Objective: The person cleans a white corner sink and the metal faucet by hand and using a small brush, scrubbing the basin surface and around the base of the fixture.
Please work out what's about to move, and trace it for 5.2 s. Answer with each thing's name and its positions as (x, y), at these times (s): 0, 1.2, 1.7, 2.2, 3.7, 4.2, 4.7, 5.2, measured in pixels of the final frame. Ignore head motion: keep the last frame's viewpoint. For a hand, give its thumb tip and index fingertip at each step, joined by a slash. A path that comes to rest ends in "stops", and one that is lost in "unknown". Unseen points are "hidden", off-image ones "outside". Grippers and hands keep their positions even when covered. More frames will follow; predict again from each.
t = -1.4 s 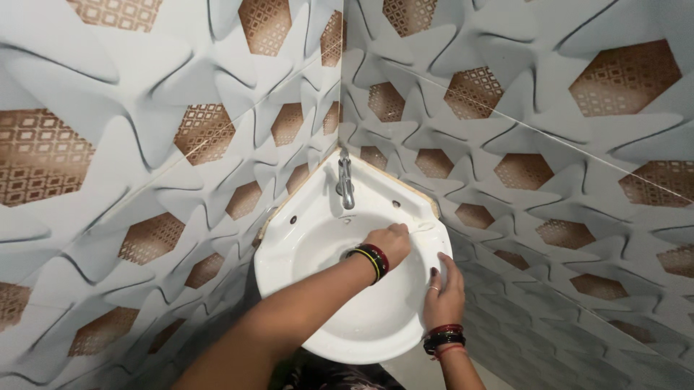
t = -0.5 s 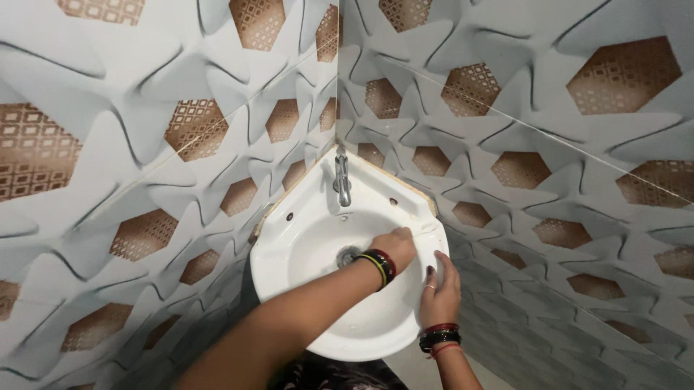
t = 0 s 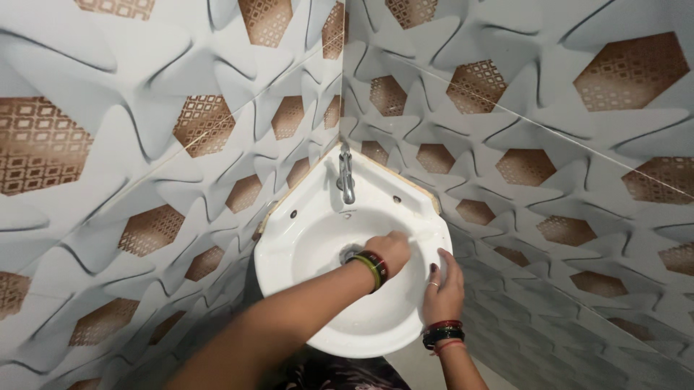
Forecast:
white toothbrush: (412, 239) (409, 227) (399, 232) (405, 233) (403, 238) (412, 245) (386, 221) (385, 203)
left hand: (396, 251)/(397, 249) (397, 240)/(394, 234) (384, 245)/(385, 238) (391, 243)/(392, 237) (388, 249)/(389, 243) (400, 257)/(402, 254) (364, 230)/(361, 220) (333, 187)/(333, 169)
right hand: (437, 269)/(442, 251) (437, 269)/(442, 251) (437, 270)/(441, 252) (436, 270)/(441, 251) (435, 269)/(441, 252) (430, 276)/(434, 255) (396, 254)/(394, 224) (395, 226)/(394, 202)

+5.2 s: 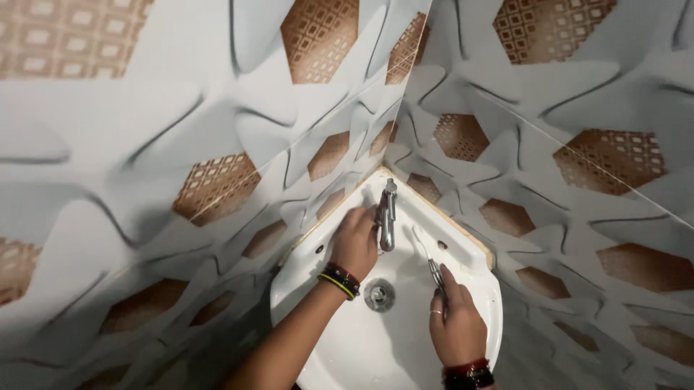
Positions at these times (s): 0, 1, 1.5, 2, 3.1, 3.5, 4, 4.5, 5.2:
white toothbrush: (430, 263) (421, 241) (413, 236) (403, 221) (413, 232) (407, 224) (409, 229) (421, 239) (404, 224)
right hand: (439, 296)/(443, 266) (446, 279)/(427, 245) (436, 273)/(421, 238) (418, 245)/(407, 220) (438, 267)/(422, 235) (430, 256)/(414, 226) (431, 265)/(416, 230) (443, 274)/(423, 240) (422, 259)/(407, 226)

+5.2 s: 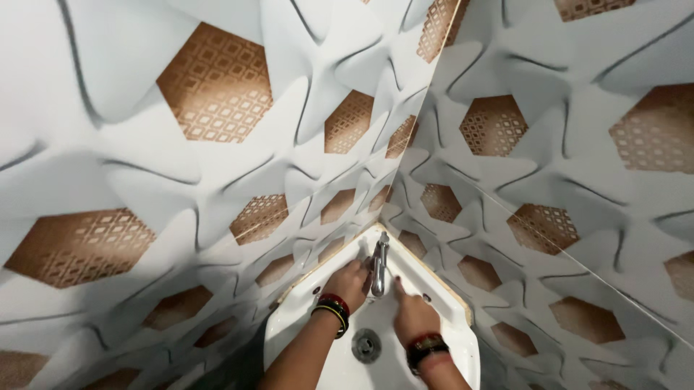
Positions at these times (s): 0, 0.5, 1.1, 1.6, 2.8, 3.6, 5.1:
white toothbrush: (395, 275) (393, 274) (390, 270) (389, 272) (412, 302) (390, 270) (387, 269)
right hand: (409, 308)/(397, 277) (405, 310)/(395, 275) (399, 307)/(390, 273) (399, 309)/(390, 276) (429, 332)/(414, 301) (402, 304)/(388, 274) (401, 306)/(390, 274)

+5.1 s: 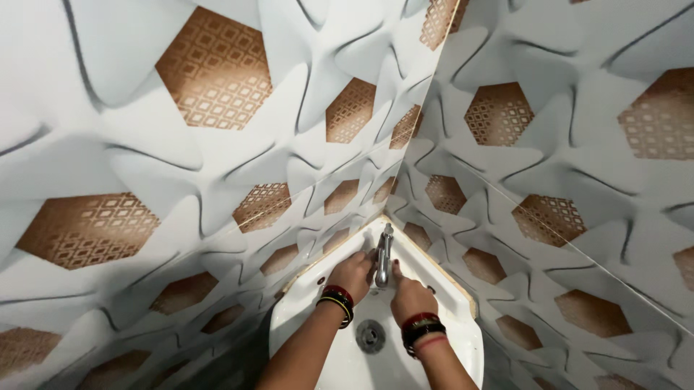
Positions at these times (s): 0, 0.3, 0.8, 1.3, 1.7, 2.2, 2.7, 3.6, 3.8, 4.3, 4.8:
white toothbrush: (395, 259) (416, 288) (419, 292) (421, 295) (407, 297) (411, 302) (404, 273) (412, 289) (402, 275) (395, 273) (426, 295)
left hand: (365, 274)/(373, 255) (367, 274)/(373, 257) (368, 272)/(370, 264) (365, 272)/(373, 257) (365, 271)/(369, 258) (365, 271)/(371, 256) (359, 273)/(368, 259) (364, 271)/(365, 267) (364, 268)/(368, 257) (355, 266)/(363, 255) (362, 274)/(369, 261)
right hand: (409, 296)/(397, 264) (430, 325)/(417, 289) (430, 329)/(418, 293) (438, 336)/(422, 300) (419, 333)/(409, 300) (419, 331)/(408, 301) (420, 292)/(402, 267) (427, 313)/(420, 291) (411, 292)/(404, 279) (409, 301)/(400, 286) (437, 324)/(436, 307)

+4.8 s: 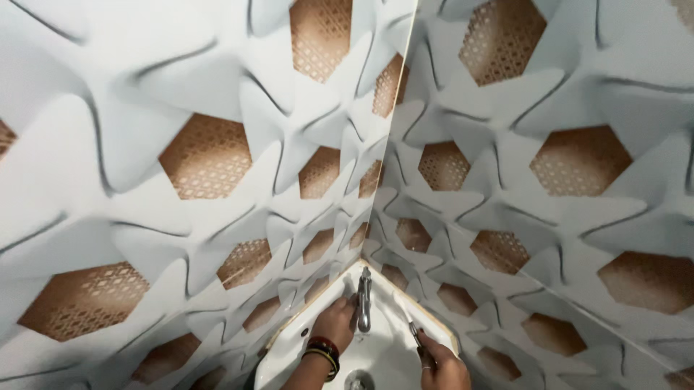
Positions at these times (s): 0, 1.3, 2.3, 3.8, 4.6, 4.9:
white toothbrush: (413, 328) (407, 313) (435, 325) (406, 341) (387, 340) (375, 350)
left hand: (350, 316)/(355, 301) (354, 317)/(359, 302) (355, 314)/(354, 301) (342, 350)/(351, 333) (321, 356)/(337, 334) (322, 361)/(338, 335)
right hand: (427, 356)/(424, 340) (410, 312)/(400, 300) (394, 310)/(388, 292) (408, 342)/(401, 315) (413, 357)/(408, 331) (406, 358)/(400, 337)

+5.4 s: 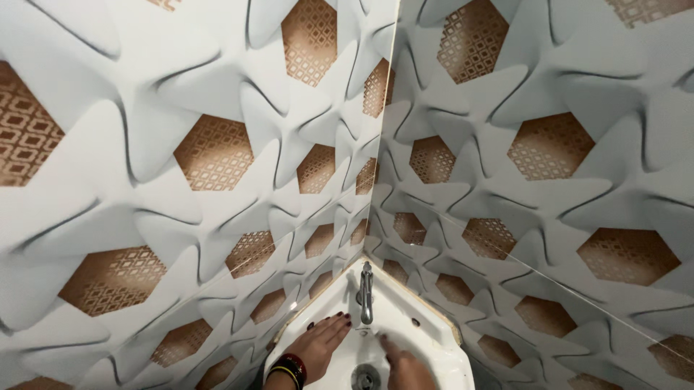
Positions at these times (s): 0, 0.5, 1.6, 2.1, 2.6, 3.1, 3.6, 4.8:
white toothbrush: (381, 337) (395, 338) (354, 349) (352, 300) (349, 301) (353, 302) (346, 325) (362, 316)
left hand: (325, 346)/(346, 326) (326, 348)/(347, 327) (362, 364)/(367, 362) (345, 315)/(349, 306) (344, 319)/(348, 312) (347, 320)/(349, 313) (337, 349)/(340, 336) (351, 334)/(353, 328)
right hand: (401, 355)/(388, 332) (412, 363)/(408, 345) outside/(380, 379) (411, 385)/(408, 364) (414, 381)/(410, 365) stops

